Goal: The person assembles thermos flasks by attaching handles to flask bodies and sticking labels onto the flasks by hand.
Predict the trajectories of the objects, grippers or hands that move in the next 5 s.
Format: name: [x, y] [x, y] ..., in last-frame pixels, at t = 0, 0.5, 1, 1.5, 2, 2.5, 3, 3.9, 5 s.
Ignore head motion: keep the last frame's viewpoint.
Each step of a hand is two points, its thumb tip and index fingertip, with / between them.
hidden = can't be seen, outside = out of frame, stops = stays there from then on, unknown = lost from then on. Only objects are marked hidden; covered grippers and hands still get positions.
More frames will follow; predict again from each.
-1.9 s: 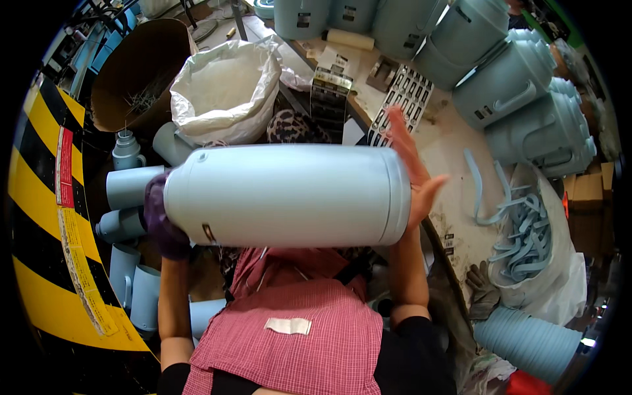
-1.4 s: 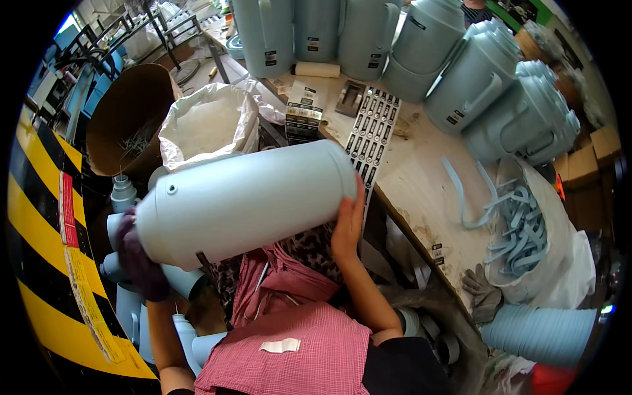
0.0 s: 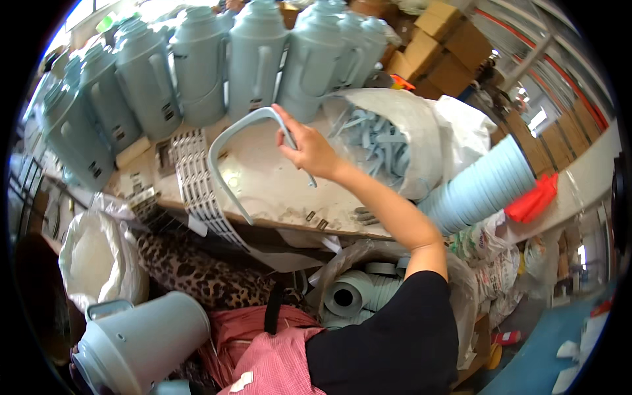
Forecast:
light blue thermos flask: [143, 341] [140, 373] outside outside outside [133, 240] [278, 91] [278, 80] [278, 80]
light blue thermos flask: outside outside outside outside outside outside outside outside [139, 378]
light blue U-shaped handle: [237, 126] [75, 279] [106, 325] [118, 324] [88, 333] [193, 321] hidden hidden hidden
left hand: [137, 365]/[83, 334] [204, 387]/[134, 391] [155, 381]/[132, 354] [164, 365]/[154, 352] [150, 379]/[135, 353] [122, 331]/[112, 315] [161, 361]/[151, 353] outside [96, 326]/[95, 298]
right hand: [282, 145]/[278, 103] [127, 276]/[112, 234] [157, 288]/[140, 256] [174, 290]/[154, 250] [174, 306]/[129, 276] [173, 216]/[168, 218] [292, 125]/[301, 113] [147, 338]/[119, 311] [89, 325]/[95, 312]

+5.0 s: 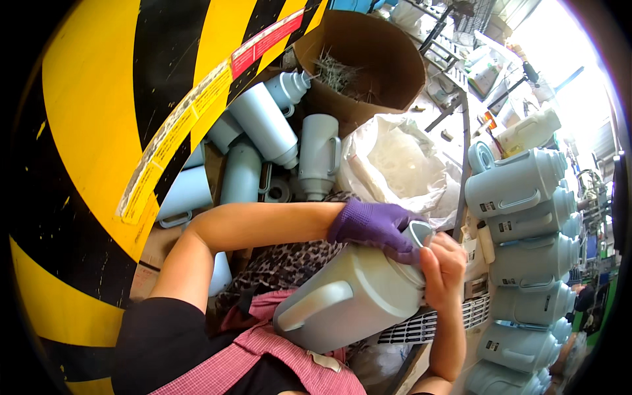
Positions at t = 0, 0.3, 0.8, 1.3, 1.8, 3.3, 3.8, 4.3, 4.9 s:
light blue thermos flask: [351, 291] [425, 48] [342, 135] [381, 262] [369, 270] [386, 237] [355, 255] [363, 259] [361, 259]
white sealing ring: hidden hidden hidden [417, 189] [379, 281] hidden hidden hidden hidden
rectangular black and white label: hidden hidden hidden hidden hidden hidden [468, 253] [459, 272] [336, 310]
left hand: [416, 255]/[427, 245] [437, 81]/[450, 34] [267, 139]/[243, 76] [366, 300]/[392, 245] [370, 286]/[367, 272] [385, 162]/[381, 155] [401, 195]/[395, 185] [343, 218]/[352, 202] [319, 312]/[336, 298]
right hand: [422, 248]/[426, 258] [473, 174]/[491, 149] [404, 190]/[402, 188] [417, 198]/[418, 202] [389, 280]/[400, 265] [474, 250]/[479, 248] [466, 253]/[472, 254] [453, 276]/[455, 276] [344, 310]/[359, 302]

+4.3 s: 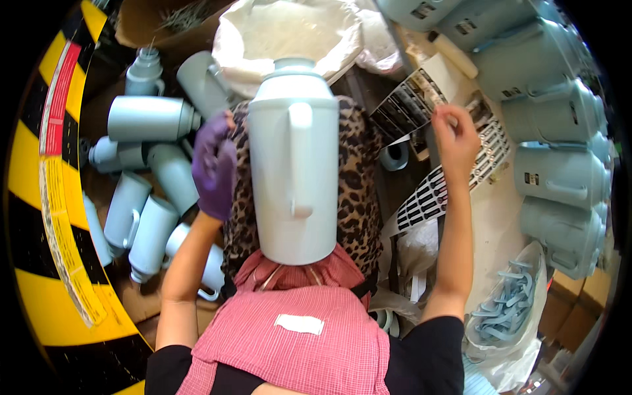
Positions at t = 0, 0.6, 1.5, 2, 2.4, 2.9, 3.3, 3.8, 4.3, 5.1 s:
light blue thermos flask: [294, 168] [302, 164] [250, 211] [300, 191] [300, 191] [300, 191] [303, 188] [284, 198] [289, 191] [292, 187]
rectangular black and white label: [437, 107] [311, 241] hidden hidden hidden hidden hidden hidden hidden hidden
narrow black brand sticker: hidden hidden hidden hidden hidden [406, 257] [375, 276] [312, 158] [312, 145] [309, 147]
long sheet of brand stickers: [434, 193] [434, 193] [434, 193] [462, 190] [457, 206] [458, 201] [450, 181] stops
left hand: [235, 147]/[231, 121] [300, 251]/[297, 230] [179, 84]/[210, 64] [384, 200]/[398, 161] [394, 254]/[391, 248] [400, 248]/[399, 238] [323, 261]/[333, 236] [259, 152]/[294, 167] [301, 135]/[288, 142] [297, 139]/[277, 148]
right hand: [433, 117]/[435, 114] [317, 236]/[330, 216] [370, 214]/[386, 197] [419, 239]/[416, 227] [413, 261]/[427, 255] [401, 266]/[406, 268] [369, 275]/[377, 270] [326, 156]/[332, 154] [326, 146]/[333, 146] [319, 147]/[327, 150]

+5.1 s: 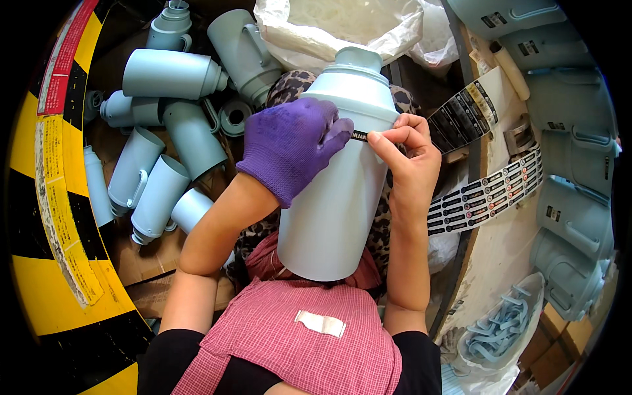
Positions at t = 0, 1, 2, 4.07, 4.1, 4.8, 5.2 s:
light blue thermos flask: [334, 178] [338, 192] [349, 112] [291, 211] [300, 206] [266, 138] [278, 186]
light blue U-shaped handle: hidden hidden hidden hidden hidden [490, 341] [529, 374]
narrow black brand sticker: [358, 135] [347, 135] [274, 52] hidden hidden hidden hidden
left hand: [349, 124]/[321, 129] [396, 81]/[389, 70] outside [178, 351]/[169, 196] [192, 300]/[261, 71] [119, 241]/[87, 67] [246, 334]/[122, 245]
right hand: [369, 138]/[377, 142] [365, 317]/[364, 314] [400, 286]/[396, 276] [485, 317]/[487, 309] [485, 318]/[484, 315] [493, 331]/[495, 340] [510, 344]/[524, 358]

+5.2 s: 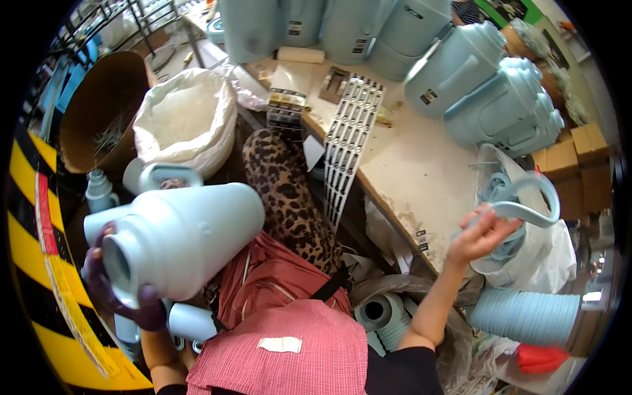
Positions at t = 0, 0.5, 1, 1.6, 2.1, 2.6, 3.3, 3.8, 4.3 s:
light blue thermos flask: [183, 240] [203, 260] [236, 274] [257, 269] [197, 202] [487, 160] [499, 123] stops
light blue thermos flask: [454, 69] [454, 69] [454, 69] [454, 69] [454, 69] [454, 69] [452, 64] [440, 69] [450, 80]
light blue U-shaped handle: [543, 202] [202, 108] [179, 170] [192, 174] [112, 78] [459, 116] hidden hidden hidden
left hand: [153, 290]/[96, 246] [235, 302]/[165, 266] [158, 246]/[170, 223] [177, 253]/[184, 222] [125, 224]/[112, 182] [172, 236]/[168, 222] [174, 245]/[175, 236] [179, 249]/[180, 241] [177, 243]/[179, 236]
right hand: [484, 208]/[521, 202] [269, 168]/[247, 166] [263, 192]/[246, 191] [285, 200]/[274, 204] [220, 154]/[211, 151] [499, 214]/[506, 202] [442, 72]/[448, 70] [484, 32]/[490, 27] [453, 66]/[495, 58]

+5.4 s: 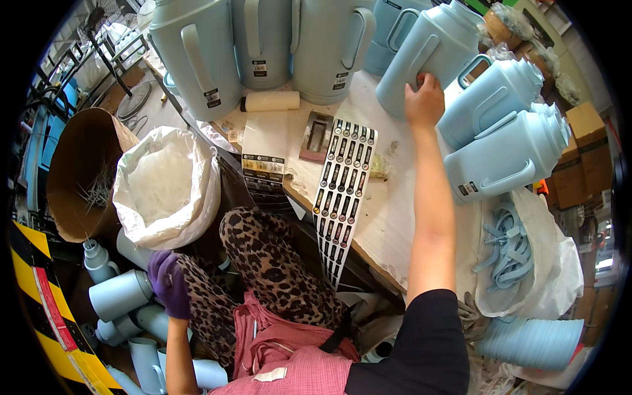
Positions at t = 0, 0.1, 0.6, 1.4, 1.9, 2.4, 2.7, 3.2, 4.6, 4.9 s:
light blue thermos flask: [506, 156] [506, 156] [506, 156] [500, 147] [514, 171] stops
light blue thermos flask: [178, 380] [178, 380] [178, 380] [178, 380] [178, 380] [178, 380] [155, 373] [151, 256] [29, 250] [52, 260]
light blue thermos flask: [427, 61] [431, 66] [448, 55] [436, 57] stops
light blue thermos flask: [329, 44] [329, 44] [330, 37] [354, 29] hidden hidden hidden hidden hidden hidden
left hand: [177, 267]/[174, 257] [184, 246]/[183, 235] [317, 88]/[316, 74] [261, 173]/[273, 164] [187, 307]/[188, 296] [184, 360]/[177, 352] [174, 373]/[173, 375] [134, 346]/[122, 334] unknown
right hand: [409, 86]/[420, 80] [412, 89]/[423, 83] [399, 75]/[409, 59] [471, 188]/[503, 187] [410, 101]/[434, 95] [248, 270]/[233, 267] [204, 342]/[181, 340] [227, 249]/[221, 232] [118, 224]/[107, 217] [164, 201]/[162, 199]

